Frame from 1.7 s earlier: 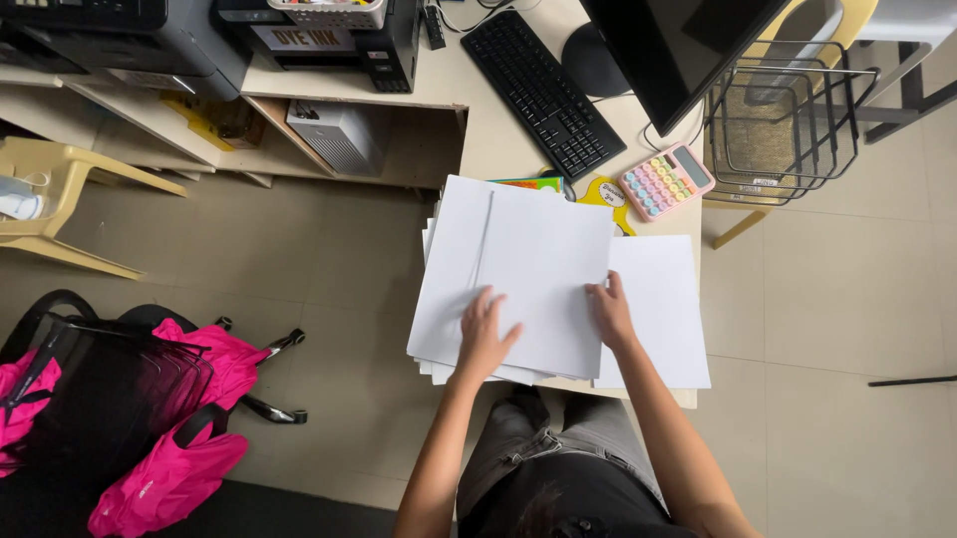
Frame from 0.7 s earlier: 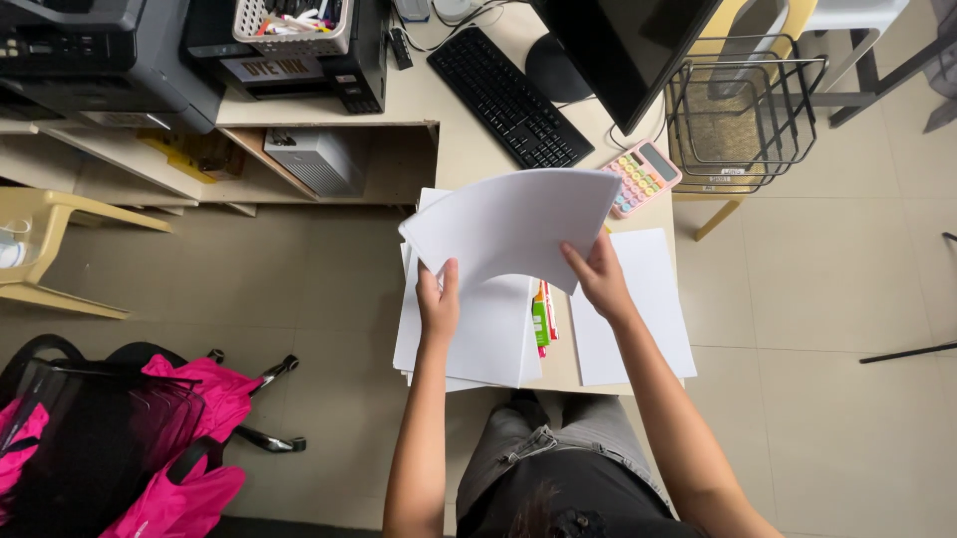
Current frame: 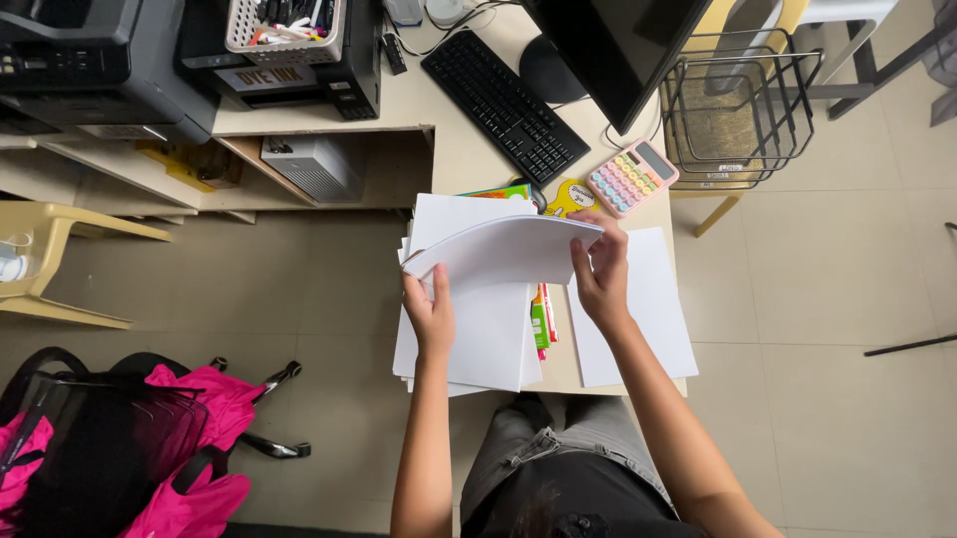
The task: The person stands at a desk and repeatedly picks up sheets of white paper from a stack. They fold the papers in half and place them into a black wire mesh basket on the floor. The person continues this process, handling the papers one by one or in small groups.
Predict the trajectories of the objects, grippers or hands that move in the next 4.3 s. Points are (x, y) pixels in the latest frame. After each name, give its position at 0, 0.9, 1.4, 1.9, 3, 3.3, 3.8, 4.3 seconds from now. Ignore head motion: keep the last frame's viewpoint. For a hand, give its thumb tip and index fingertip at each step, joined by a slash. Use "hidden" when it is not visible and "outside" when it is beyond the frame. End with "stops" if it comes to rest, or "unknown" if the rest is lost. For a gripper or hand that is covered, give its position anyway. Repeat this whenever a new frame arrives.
thin bunch of white sheets: (505, 247) (498, 254) (498, 253) (476, 275) (465, 266) stops
thick stack of white paper: (636, 309) (636, 309) (636, 309) (636, 309) (642, 285) (644, 272) (667, 281) (743, 269)
left hand: (440, 268)/(428, 251) (439, 276)/(428, 255) (443, 278)/(432, 260) (433, 292)/(429, 299) (574, 297)/(568, 280) (578, 305)/(552, 287) (578, 304)/(562, 305) (579, 295)/(579, 293)
right hand: (571, 245)/(590, 220) (573, 234)/(591, 217) (551, 262)/(548, 255) (523, 272)/(537, 285) (663, 292)/(672, 296) (660, 297)/(674, 270) (677, 294)/(670, 281) (687, 295)/(669, 270)

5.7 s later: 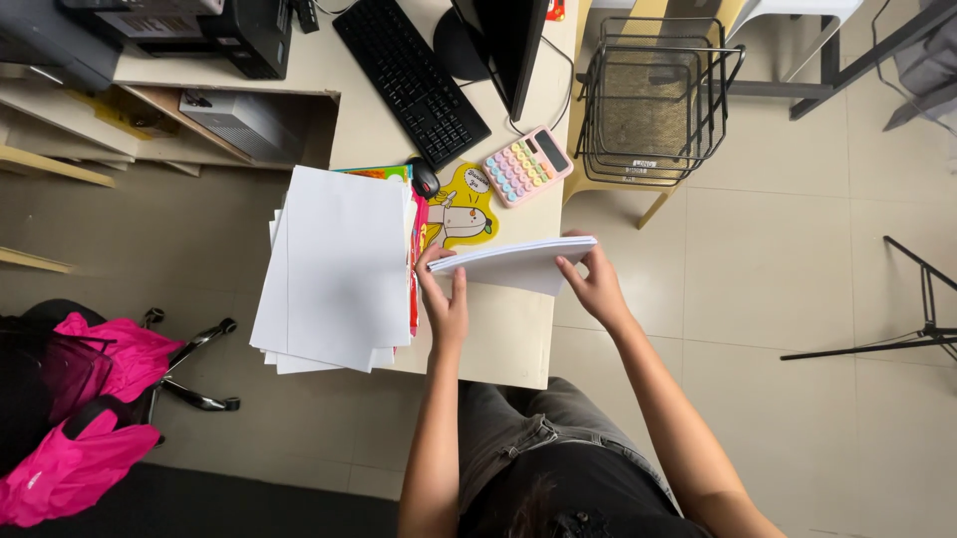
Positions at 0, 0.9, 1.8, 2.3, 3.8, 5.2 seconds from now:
thick stack of white paper: (511, 262) (500, 283) (499, 285) (507, 282) (495, 276) (503, 270)
left hand: (462, 269)/(438, 247) (433, 262)/(423, 247) (437, 265)/(425, 251) (451, 298)/(429, 252) (433, 270)/(434, 266) (462, 283)/(437, 266)
right hand: (557, 262)/(566, 236) (550, 297)/(550, 280) (582, 277)/(551, 273) (552, 291)/(558, 276) (576, 266)/(556, 260) (548, 277)/(546, 269)

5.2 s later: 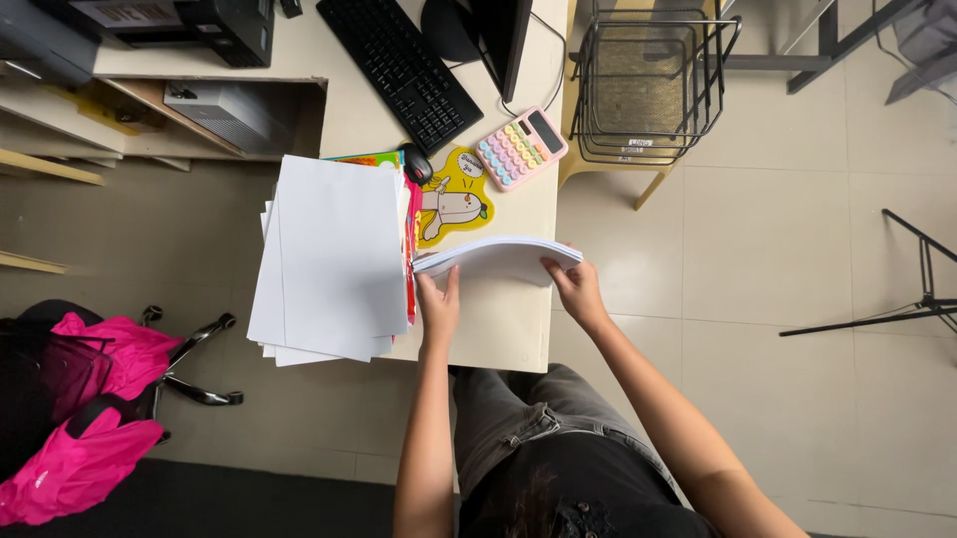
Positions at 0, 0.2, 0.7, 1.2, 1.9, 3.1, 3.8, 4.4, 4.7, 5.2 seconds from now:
thick stack of white paper: (498, 256) (498, 263) (502, 259) (501, 277) (503, 256) (654, 204) (641, 201) (632, 196) (634, 186) (631, 166)
left hand: (457, 270)/(431, 254) (459, 275)/(433, 259) (462, 274)/(448, 261) (470, 277)/(456, 267) (469, 274)/(461, 266) (623, 220)/(605, 224) (613, 213)/(596, 217) (602, 210)/(592, 213) (601, 207)/(593, 207) (599, 194)/(588, 194)
right hand: (545, 261)/(542, 253) (542, 268)/(544, 254) (540, 264)/(546, 252) (534, 278)/(529, 265) (540, 273)/(538, 271) (695, 201)/(685, 213) (680, 199)/(669, 208) (660, 217)/(659, 215) (661, 217)/(659, 211) (667, 198)/(663, 202)

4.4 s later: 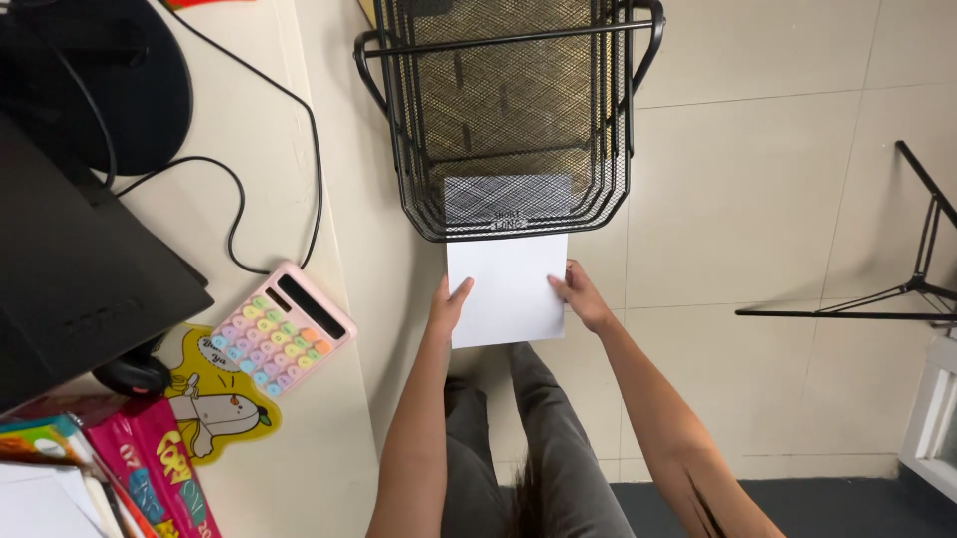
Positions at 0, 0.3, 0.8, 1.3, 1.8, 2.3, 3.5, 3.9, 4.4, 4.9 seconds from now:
thick stack of white paper: (507, 262) (507, 248) (509, 194) (512, 181) (516, 130) (512, 119) (516, 103) (515, 100) stops
left hand: (471, 277)/(463, 269) (468, 273)/(463, 261) (473, 230)/(462, 223) (472, 257)/(476, 247) (474, 231)/(477, 237) (477, 229)/(468, 210) (471, 220)/(457, 208) (460, 224)/(453, 215) (469, 252)/(470, 243) (371, 520)/(367, 493)
right hand: (551, 278)/(552, 267) (550, 287)/(549, 270) (561, 247)/(558, 245) (569, 247)/(560, 243) (576, 212)/(578, 192) (577, 206)/(585, 185) (594, 199)/(595, 182) (587, 201)/(594, 180) (584, 230)/(581, 223) (412, 480)/(394, 463)

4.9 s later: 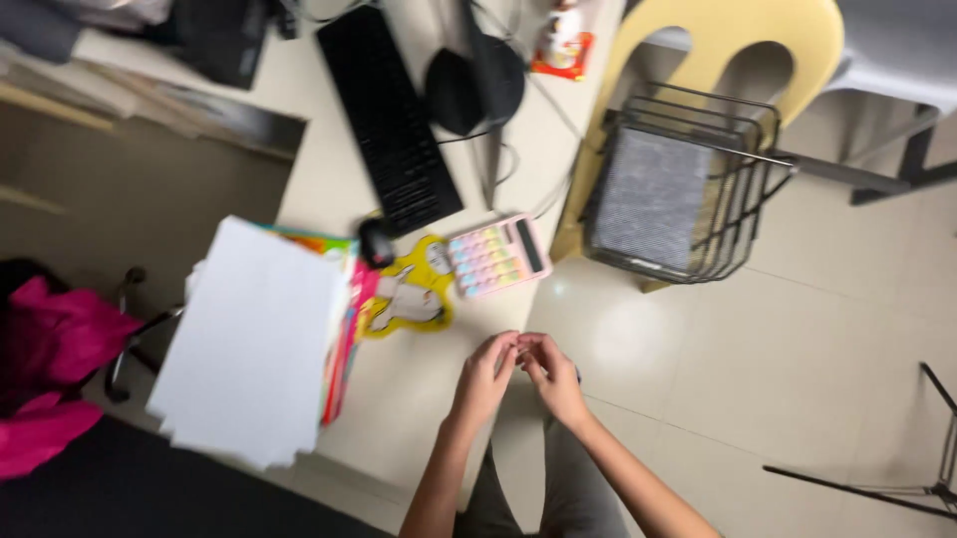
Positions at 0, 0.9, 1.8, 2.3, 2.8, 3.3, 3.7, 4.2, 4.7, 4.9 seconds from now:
thin bunch of white sheets: (254, 336) (326, 319) (300, 345) (286, 329) (361, 298) (522, 318) (617, 310) (634, 261) (636, 236) (639, 210)
left hand: (512, 346)/(515, 330) (268, 387)/(237, 373) (200, 380)/(192, 364) (216, 376)/(216, 354) (286, 359)/(290, 346) (460, 343)/(458, 328) (565, 328)/(561, 316) (586, 284)/(580, 277) (588, 267)/(581, 263) (588, 248)/(583, 242)
right hand: (529, 354)/(522, 337) (344, 382)/(370, 344) (317, 374)/(321, 353) (329, 368)/(335, 363) (400, 359)/(406, 345) (563, 376)/(564, 369) (660, 358)/(654, 355) (670, 302)/(664, 300) (667, 281)/(662, 280) (661, 277)/(659, 274)

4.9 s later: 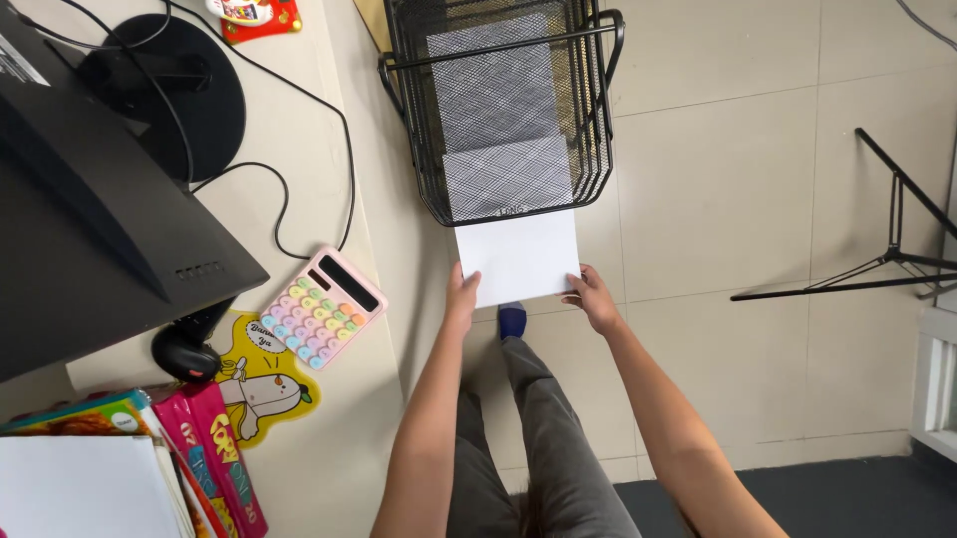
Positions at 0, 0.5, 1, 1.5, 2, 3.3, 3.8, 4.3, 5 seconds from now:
thin bunch of white sheets: (511, 221) (505, 148) (506, 122) (502, 105) (521, 113) stops
bunch of long white sheets: (82, 489) (82, 489) (82, 489) (82, 489) (82, 489) (82, 489) (242, 454) (257, 447) (208, 454)
left hand: (479, 272)/(471, 261) (469, 236)/(462, 231) (468, 214)/(460, 205) (464, 224)/(461, 209) (439, 222)/(457, 210) outside outside outside outside
right hand: (570, 274)/(568, 266) (570, 217)/(566, 211) (573, 192)/(580, 185) (576, 192)/(580, 182) (573, 210)/(569, 196) outside outside/(250, 525) outside/(276, 509) outside

